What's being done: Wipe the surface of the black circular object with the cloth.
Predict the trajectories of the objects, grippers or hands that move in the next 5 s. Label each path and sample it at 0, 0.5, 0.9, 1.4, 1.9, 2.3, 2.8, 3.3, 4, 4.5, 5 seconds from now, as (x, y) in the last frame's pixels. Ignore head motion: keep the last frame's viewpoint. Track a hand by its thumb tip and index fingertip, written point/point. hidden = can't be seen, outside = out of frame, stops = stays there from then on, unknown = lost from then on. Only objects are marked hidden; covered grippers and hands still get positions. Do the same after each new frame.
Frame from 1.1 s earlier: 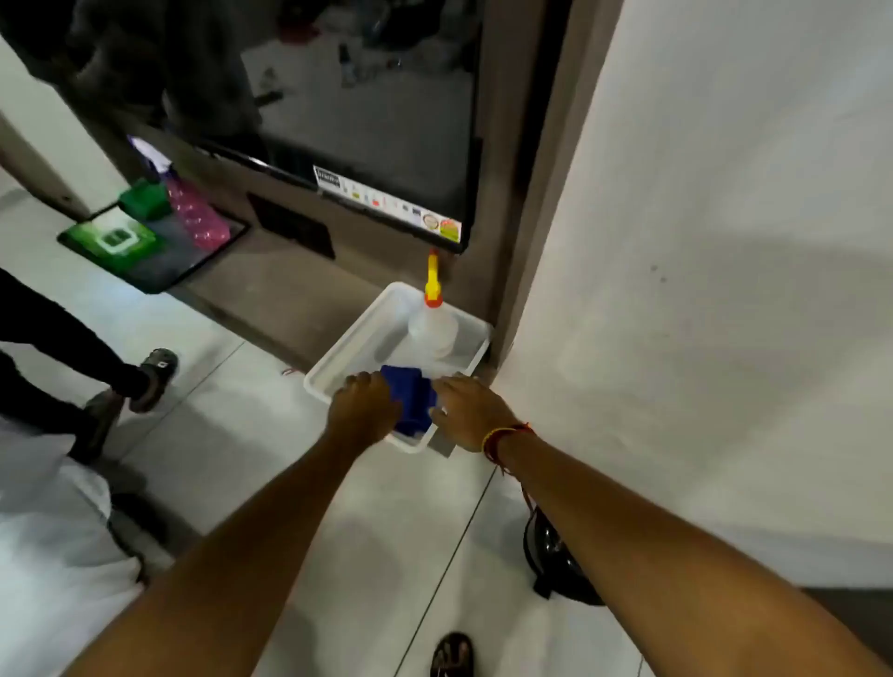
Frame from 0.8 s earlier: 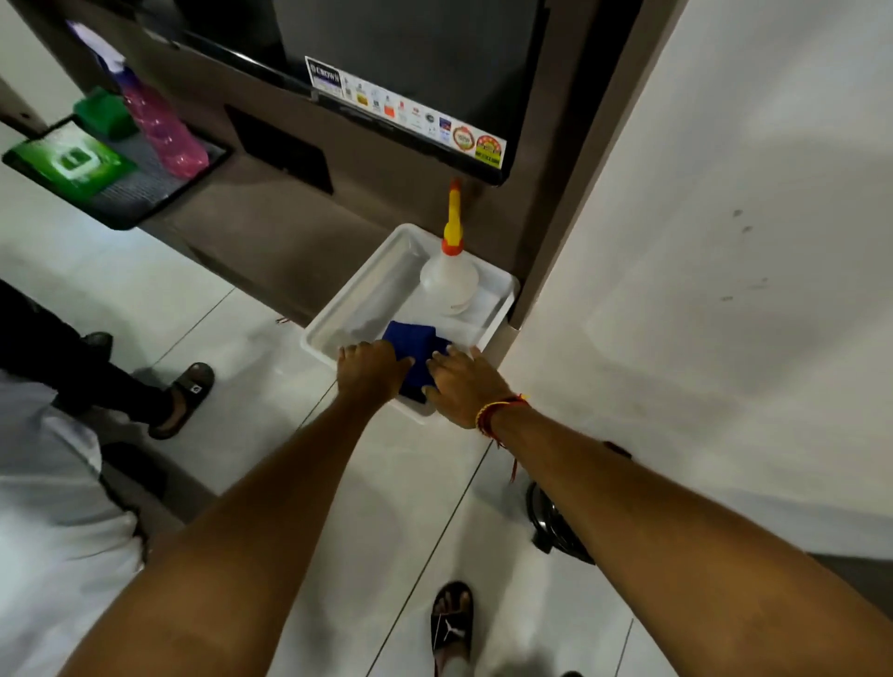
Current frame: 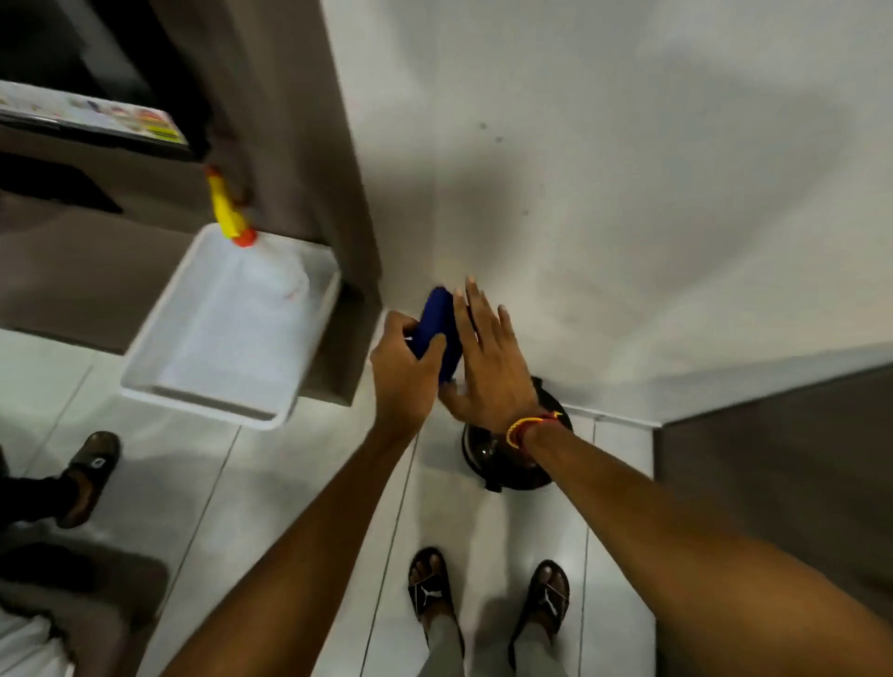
blue cloth: (437, 332) (553, 444) (548, 422) (546, 463) (550, 415) (539, 452) (536, 454) (521, 449) (515, 456) (559, 453) (517, 425)
left hand: (440, 335)/(422, 328) (536, 446)/(524, 440) (517, 465)/(482, 424) (518, 472)/(480, 426) (516, 483)/(482, 426) (515, 483)/(482, 425) (517, 480)/(482, 424) (514, 482)/(482, 423) (510, 470)/(480, 424) (514, 481)/(484, 423) (506, 486)/(483, 424)
right hand: (433, 380)/(459, 294) (559, 460)/(567, 427) (544, 433)/(550, 405) (541, 480)/(539, 453) (542, 424)/(548, 400) (536, 467)/(534, 439) (533, 470)/(525, 444) (513, 468)/(507, 442) (506, 478)/(497, 456) (550, 468)/(555, 443) (500, 440)/(498, 415)

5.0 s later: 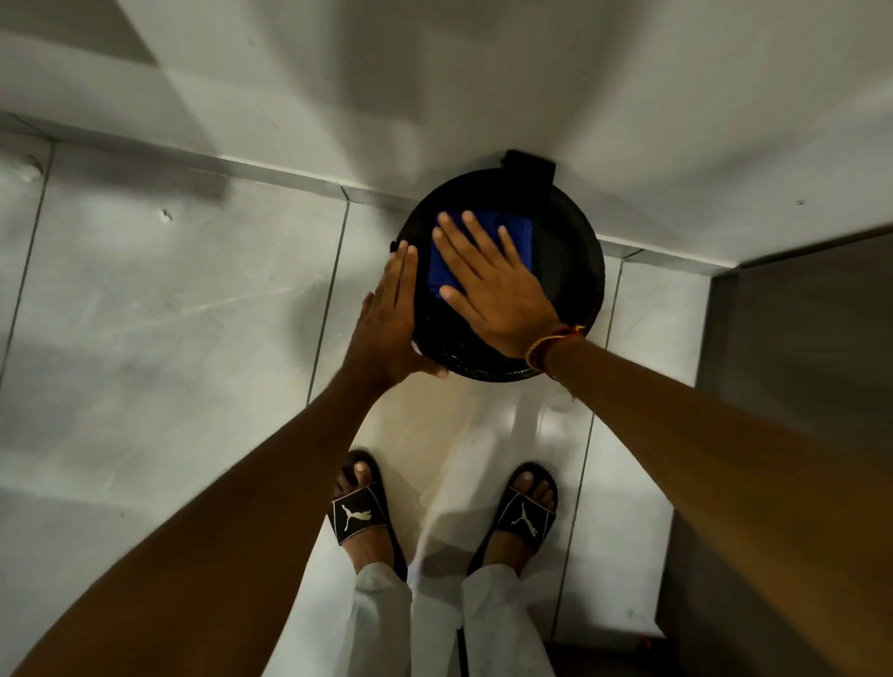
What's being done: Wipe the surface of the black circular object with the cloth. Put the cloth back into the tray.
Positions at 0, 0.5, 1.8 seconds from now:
blue cloth: (481, 254) (516, 335) hidden
right hand: (442, 286)/(442, 233) (507, 385)/(479, 342) unknown

